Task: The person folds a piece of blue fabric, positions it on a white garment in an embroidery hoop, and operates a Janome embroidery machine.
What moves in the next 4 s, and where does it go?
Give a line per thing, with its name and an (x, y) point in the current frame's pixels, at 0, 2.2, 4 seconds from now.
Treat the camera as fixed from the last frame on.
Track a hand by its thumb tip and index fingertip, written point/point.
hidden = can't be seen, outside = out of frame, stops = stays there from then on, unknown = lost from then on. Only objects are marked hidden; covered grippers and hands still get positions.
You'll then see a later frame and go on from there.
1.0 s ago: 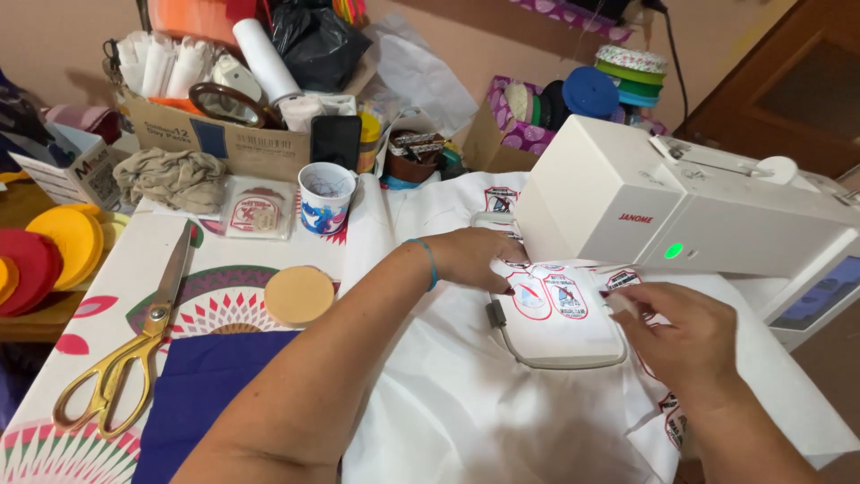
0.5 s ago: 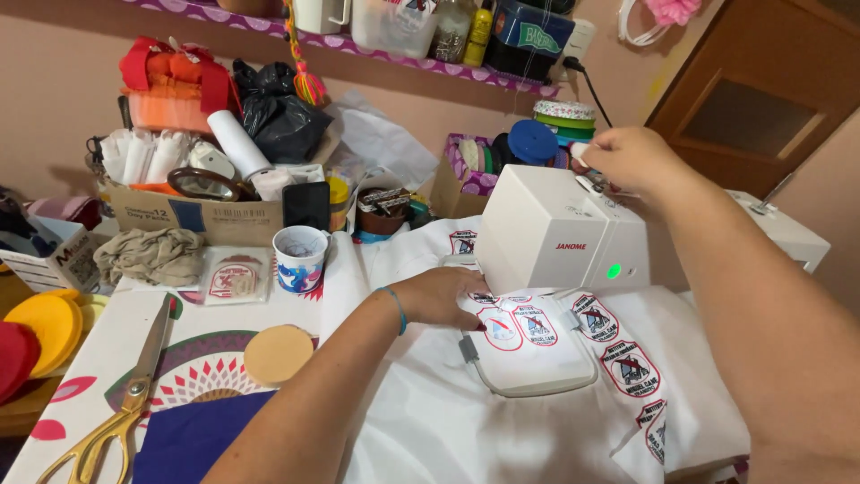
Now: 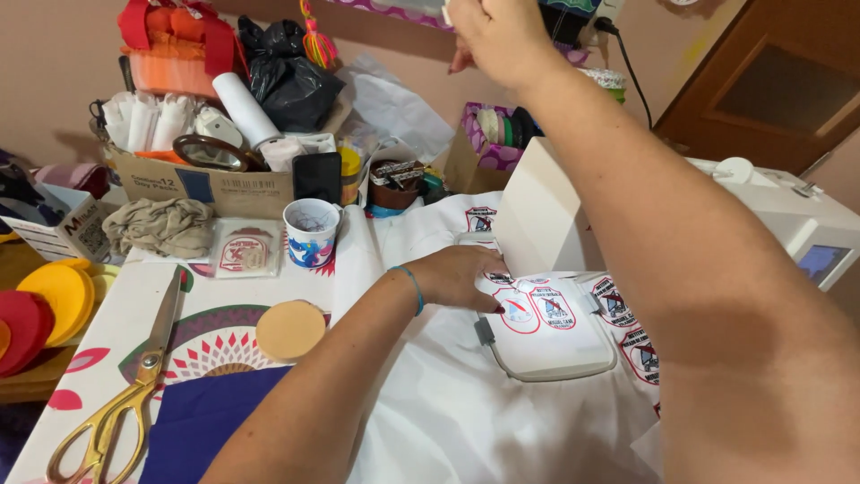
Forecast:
gold-handled scissors: (148, 370) (148, 370) (103, 331)
left hand: (498, 310)/(520, 284) outside (107, 339)/(77, 329)
right hand: outside/(460, 49) outside outside

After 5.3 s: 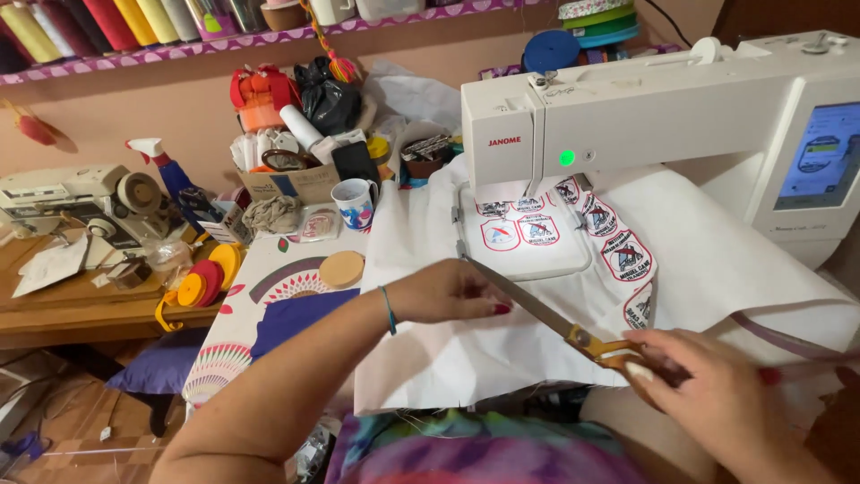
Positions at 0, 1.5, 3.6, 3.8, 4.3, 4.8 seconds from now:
gold-handled scissors: (578, 336) (588, 271) hidden (498, 310) (273, 262) (341, 236)
left hand: (497, 305)/(514, 304) (490, 244)/(503, 241) (369, 179)/(371, 171) (489, 348)/(498, 274) (260, 275)/(269, 267) (333, 226)/(345, 208)
right hand: (629, 372)/(627, 338) (636, 293)/(655, 286) unknown

